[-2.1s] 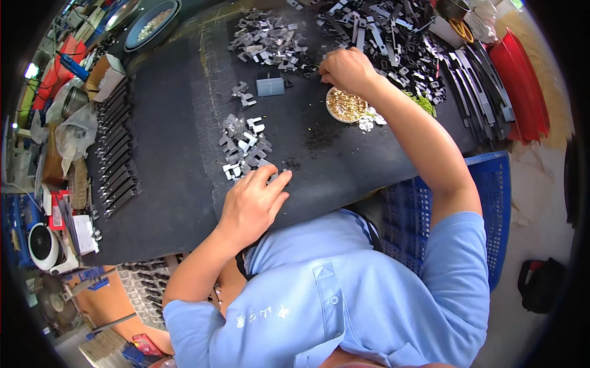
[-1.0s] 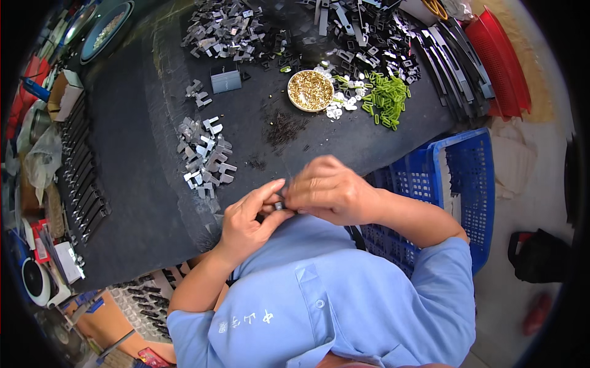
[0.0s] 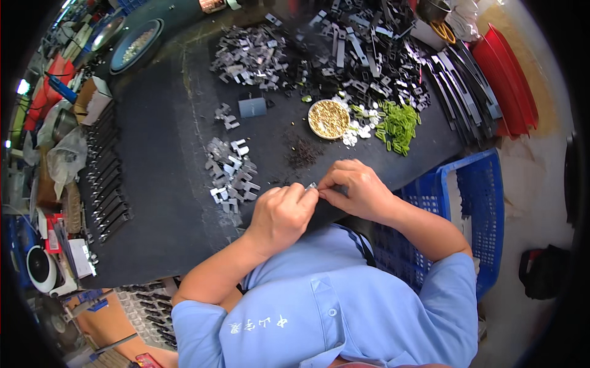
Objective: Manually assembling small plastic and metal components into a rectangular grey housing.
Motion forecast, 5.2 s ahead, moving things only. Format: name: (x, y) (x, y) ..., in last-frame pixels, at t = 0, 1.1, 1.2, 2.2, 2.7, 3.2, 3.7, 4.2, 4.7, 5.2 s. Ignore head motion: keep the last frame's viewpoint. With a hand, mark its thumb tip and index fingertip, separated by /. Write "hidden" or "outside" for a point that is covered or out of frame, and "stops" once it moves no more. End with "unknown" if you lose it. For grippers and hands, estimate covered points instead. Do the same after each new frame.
small U-shaped metal bracket: (312, 187) (307, 210) (306, 210) (310, 208) (300, 211) (306, 209) (312, 206) (313, 198) (317, 173) (315, 168)
small black plastic block: hidden (301, 212) (300, 212) (303, 211) (302, 210) (299, 209) (303, 208) (302, 200) (311, 168) (312, 167)
left hand: (310, 202)/(311, 193) (299, 215)/(303, 203) (299, 215)/(303, 204) (305, 216)/(300, 208) (306, 215)/(305, 203) (301, 218)/(302, 207) (312, 211)/(310, 200) (312, 206)/(309, 193) (308, 177)/(309, 162) (313, 174)/(313, 163)
right hand: (324, 194)/(327, 190) (345, 190)/(338, 184) (345, 192)/(339, 185) (317, 207)/(318, 201) (316, 211)/(316, 207) (313, 213)/(309, 203) (341, 124)/(342, 118) (336, 126)/(335, 121) (332, 134)/(332, 131) (326, 167)/(328, 162)

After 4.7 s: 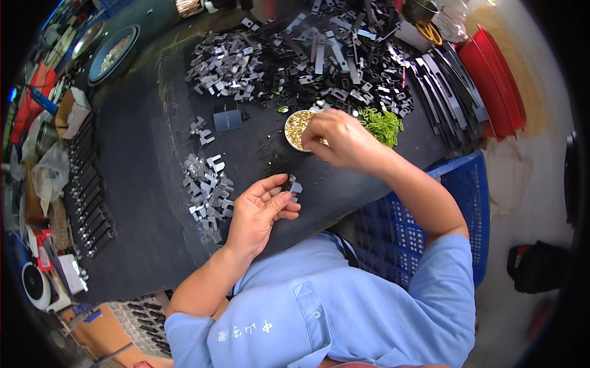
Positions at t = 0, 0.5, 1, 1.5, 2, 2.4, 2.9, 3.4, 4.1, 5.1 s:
small U-shaped metal bracket: (294, 188) (292, 184) (313, 217) (313, 216) (306, 203) (307, 221) (278, 208) (292, 205) (282, 227) hidden
small black plastic block: (288, 183) (289, 182) (304, 218) (305, 215) (296, 206) (298, 218) (269, 212) (283, 209) hidden hidden
flat metal strip with hole: hidden hidden hidden hidden hidden hidden (315, 194) (301, 213) (309, 219) (364, 206)
left hand: (285, 193)/(286, 177) (290, 189)/(290, 178) (303, 226)/(301, 207) (301, 225)/(291, 188) (300, 216)/(297, 199) (296, 227)/(301, 214) (273, 218)/(272, 203) (285, 213)/(286, 197) (289, 229)/(292, 218) (341, 207)/(346, 195)
right hand: (309, 147)/(309, 144) (303, 183)/(305, 178) (305, 192)/(304, 189) (310, 210)/(305, 205) (338, 100)/(338, 77) (370, 85)/(369, 77) (336, 201)/(330, 189) (309, 221)/(298, 197) (324, 220)/(320, 198) (352, 114)/(349, 109)

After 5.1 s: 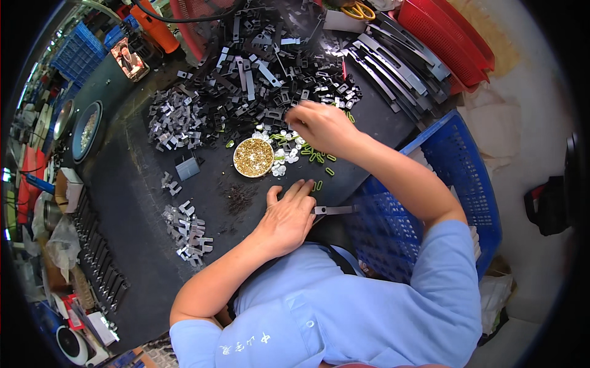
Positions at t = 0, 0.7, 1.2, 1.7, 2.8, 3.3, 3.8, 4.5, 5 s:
small black plastic block: hidden hidden hidden (209, 260) (232, 241) (235, 246) (183, 269) (179, 273) (188, 281)
flat metal strip with hole: (334, 210) (312, 224) (287, 257) (235, 233) (266, 218) (263, 224) (218, 244) (214, 255) (221, 264)
long grey rectangular housing: hidden hidden hidden hidden hidden (386, 61) (289, 195) (277, 221) (272, 234)
black plastic slider clip: hidden hidden (304, 190) (281, 203) (296, 199) (291, 203) (249, 222) hidden hidden
left hand: (311, 217)/(312, 205) (290, 229)/(293, 219) (259, 271)/(260, 260) (216, 260)/(208, 250) (239, 244)/(236, 233) (244, 251)/(236, 239) (191, 271)/(186, 261) (185, 273)/(181, 265) (193, 281)/(188, 272)
right hand: (294, 126)/(291, 122) (298, 184)/(290, 182) (305, 191)/(302, 185) (294, 206)/(284, 201) (336, 128)/(329, 93) (394, 80)/(389, 71) (308, 179)/(319, 179) (288, 205)/(298, 207) (282, 223)/(284, 217)

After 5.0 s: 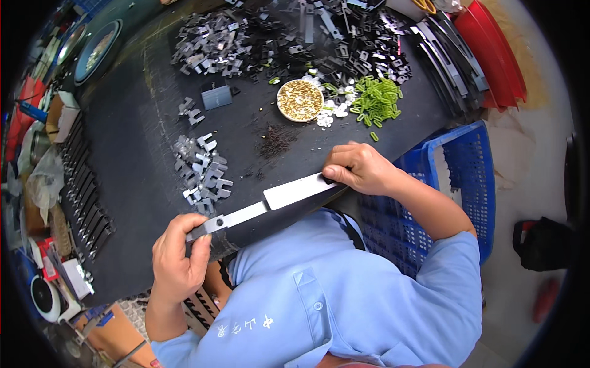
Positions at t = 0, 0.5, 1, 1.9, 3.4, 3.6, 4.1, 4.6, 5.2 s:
small black plastic block: (196, 233) (209, 252) (215, 223) (217, 224) hidden hidden hidden hidden hidden
flat metal strip with hole: (242, 215) (245, 232) (239, 215) (244, 213) hidden hidden hidden hidden hidden
long grey rectangular housing: (304, 189) (335, 179) (310, 187) (300, 192) (297, 128) (310, 100) (278, 115) (282, 200) (311, 121)
small grey metal clip: hidden hidden hidden hidden hidden hidden (263, 143) (272, 159) (285, 180)
left hand: (202, 234)/(199, 222) (217, 252)/(213, 237) (218, 225)/(217, 214) (225, 226)/(219, 216) (241, 128)/(235, 108) (217, 107)/(214, 92) (256, 137)/(259, 132) (284, 202)/(290, 180) (288, 198)/(284, 168)
right hand: (320, 178)/(319, 173) (289, 222)/(262, 210) (346, 123)/(347, 116) (341, 188)/(326, 185) (333, 164)/(342, 163) (340, 138)/(329, 116) (287, 150)/(290, 144) (302, 196)/(297, 188) (294, 189)/(290, 177)

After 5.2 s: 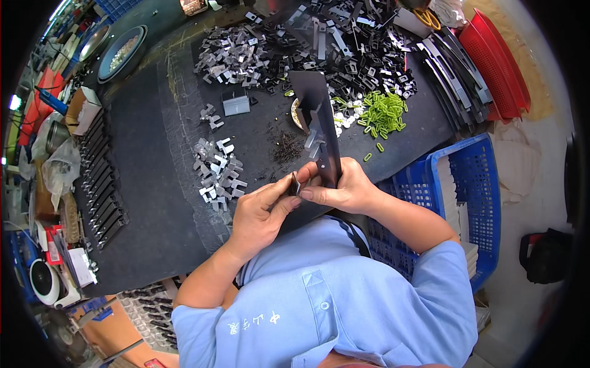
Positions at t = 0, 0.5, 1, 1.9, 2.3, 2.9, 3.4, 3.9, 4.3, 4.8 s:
long grey rectangular housing: (320, 129) (315, 178) (317, 198) (167, 228) (117, 241) stops
small grey metal clip: (295, 184) (259, 231) hidden hidden hidden hidden hidden hidden hidden hidden
small U-shaped metal bracket: hidden hidden hidden hidden hidden hidden (209, 210) (290, 214) (274, 218) (308, 214)
small black plastic block: hidden hidden hidden hidden hidden hidden (326, 179) (297, 211) (267, 221) (300, 214)
left hand: (297, 202)/(294, 174) (277, 235)/(271, 208) (282, 220)/(284, 208) (152, 253)/(140, 242) (110, 254)/(97, 247) (230, 215)/(222, 201) (209, 221)/(203, 213) (297, 218)/(293, 191) (267, 226)/(267, 213) (299, 220)/(300, 209)
right hand: (303, 192)/(300, 182) (337, 205)/(335, 194) (345, 203)/(331, 177) (301, 212)/(282, 178) (325, 100)/(326, 96) (325, 75)/(326, 70) (337, 178)/(334, 168) (307, 217)/(299, 210) (337, 218)/(322, 185) (331, 199)/(316, 175)

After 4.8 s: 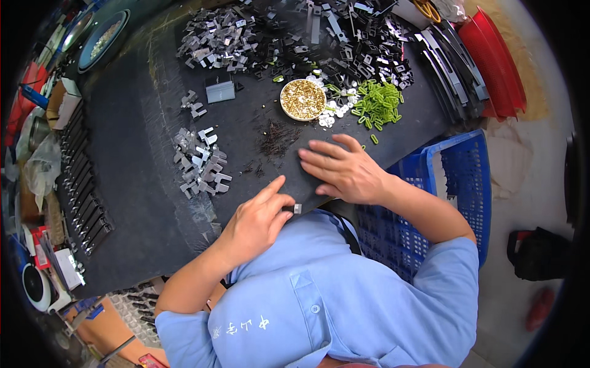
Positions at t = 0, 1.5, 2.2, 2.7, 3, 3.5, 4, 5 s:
small U-shaped metal bracket: (297, 209) (290, 200) (279, 195) (280, 194) (283, 193) (283, 162) (286, 156) (296, 188)
small black plastic block: (289, 209) hidden hidden (269, 197) (273, 194) (276, 157) (281, 156) (287, 188)
left hand: (288, 215)/(289, 203) (287, 206)/(283, 198) (278, 199)/(282, 189) (281, 198)/(279, 190) (286, 200)/(282, 188) (272, 167)/(275, 150) (275, 167)/(278, 153) (281, 194)/(285, 178)
right hand: (321, 191)/(306, 166) (300, 197)/(300, 192) (293, 196)/(298, 190) (305, 147)/(304, 135) (295, 108)/(298, 103) (300, 112)/(302, 107) (297, 170)/(295, 161) (319, 203)/(281, 181)

